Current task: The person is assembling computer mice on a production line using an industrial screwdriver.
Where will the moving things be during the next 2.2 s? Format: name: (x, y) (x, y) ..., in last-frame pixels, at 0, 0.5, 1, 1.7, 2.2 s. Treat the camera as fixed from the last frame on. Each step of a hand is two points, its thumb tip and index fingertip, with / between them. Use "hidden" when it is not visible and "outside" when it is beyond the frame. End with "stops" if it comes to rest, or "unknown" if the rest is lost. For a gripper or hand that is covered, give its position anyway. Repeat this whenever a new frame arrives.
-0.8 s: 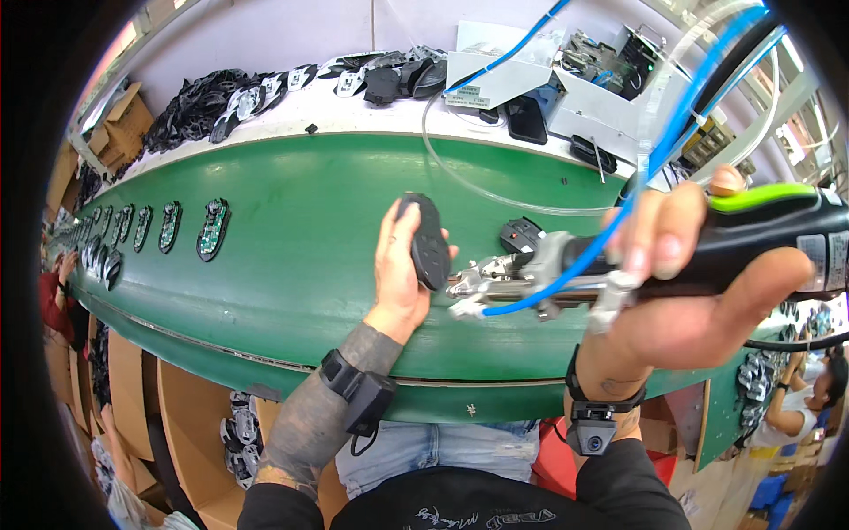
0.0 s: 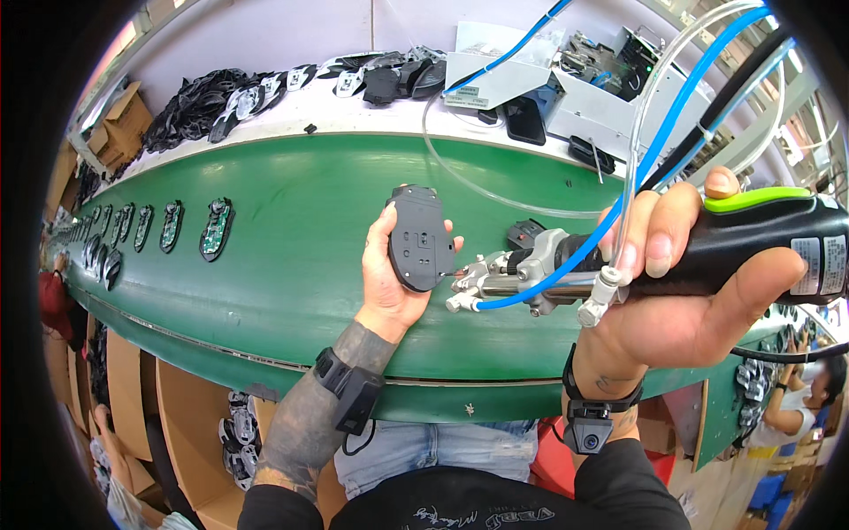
black industrial screwdriver with green lever: (707, 252) (667, 216) (773, 340) (724, 473) (724, 473)
left hand: (390, 208)/(425, 196) (438, 251)/(433, 216) (286, 399)/(283, 349) unknown
right hand: (796, 278)/(714, 166) (751, 224)/(658, 141) (646, 304)/(632, 314) (545, 149)/(536, 129) (649, 238)/(649, 221)

